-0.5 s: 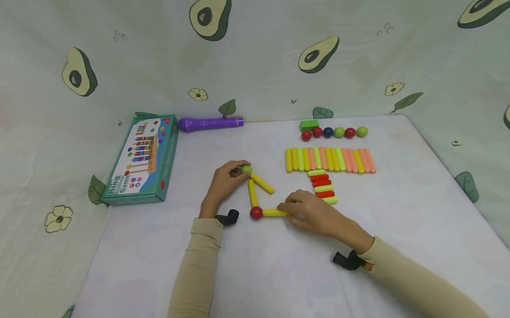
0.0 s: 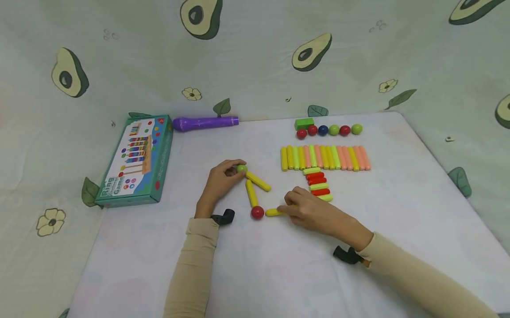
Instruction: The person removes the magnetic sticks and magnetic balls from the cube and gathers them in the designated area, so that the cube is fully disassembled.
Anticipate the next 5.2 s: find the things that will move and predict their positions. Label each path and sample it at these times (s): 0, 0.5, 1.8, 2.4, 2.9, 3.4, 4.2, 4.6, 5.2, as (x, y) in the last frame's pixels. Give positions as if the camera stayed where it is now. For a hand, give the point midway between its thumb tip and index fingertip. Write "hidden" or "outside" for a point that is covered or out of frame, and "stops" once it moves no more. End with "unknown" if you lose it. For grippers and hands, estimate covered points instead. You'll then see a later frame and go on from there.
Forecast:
long yellow magnetic stick: (278, 212) (295, 194) (370, 157) stops
long yellow magnetic stick: (252, 193) (254, 193) (254, 193) (254, 193) (254, 199) (277, 215) (372, 149) (379, 154) (379, 157)
red magnetic ball: (257, 213) (264, 211) (264, 211) (264, 211) (272, 210) (315, 192) (387, 161) (392, 156) (400, 149)
right hand: (285, 218) (307, 199) (379, 158) (289, 196) (267, 213) (287, 217) (383, 154) (389, 158) (402, 148)

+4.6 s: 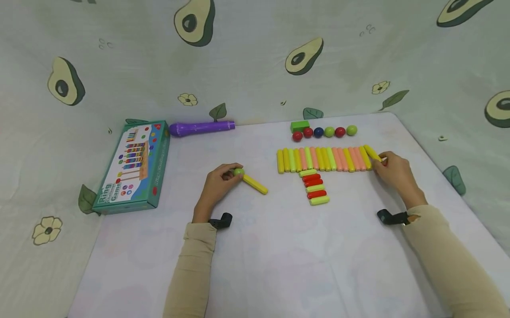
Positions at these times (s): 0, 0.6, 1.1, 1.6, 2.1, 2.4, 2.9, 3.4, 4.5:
red magnetic ball: (385, 157) (392, 149) (372, 129) (364, 131) stops
long yellow magnetic stick: (255, 184) (255, 184) (255, 184) (255, 184) (255, 184) (255, 183) (263, 183) (275, 160) (277, 157)
green magnetic ball: (238, 172) (238, 172) (238, 173) (237, 173) (238, 173) (238, 173) (236, 170) (236, 170) (271, 164)
left hand: (242, 172) (243, 172) (243, 173) (242, 173) (242, 172) (243, 172) (241, 170) (240, 170) (259, 165)
right hand: (384, 158) (395, 148) (375, 130) (372, 128) (306, 163) (266, 188) (267, 184) (276, 168) (274, 165)

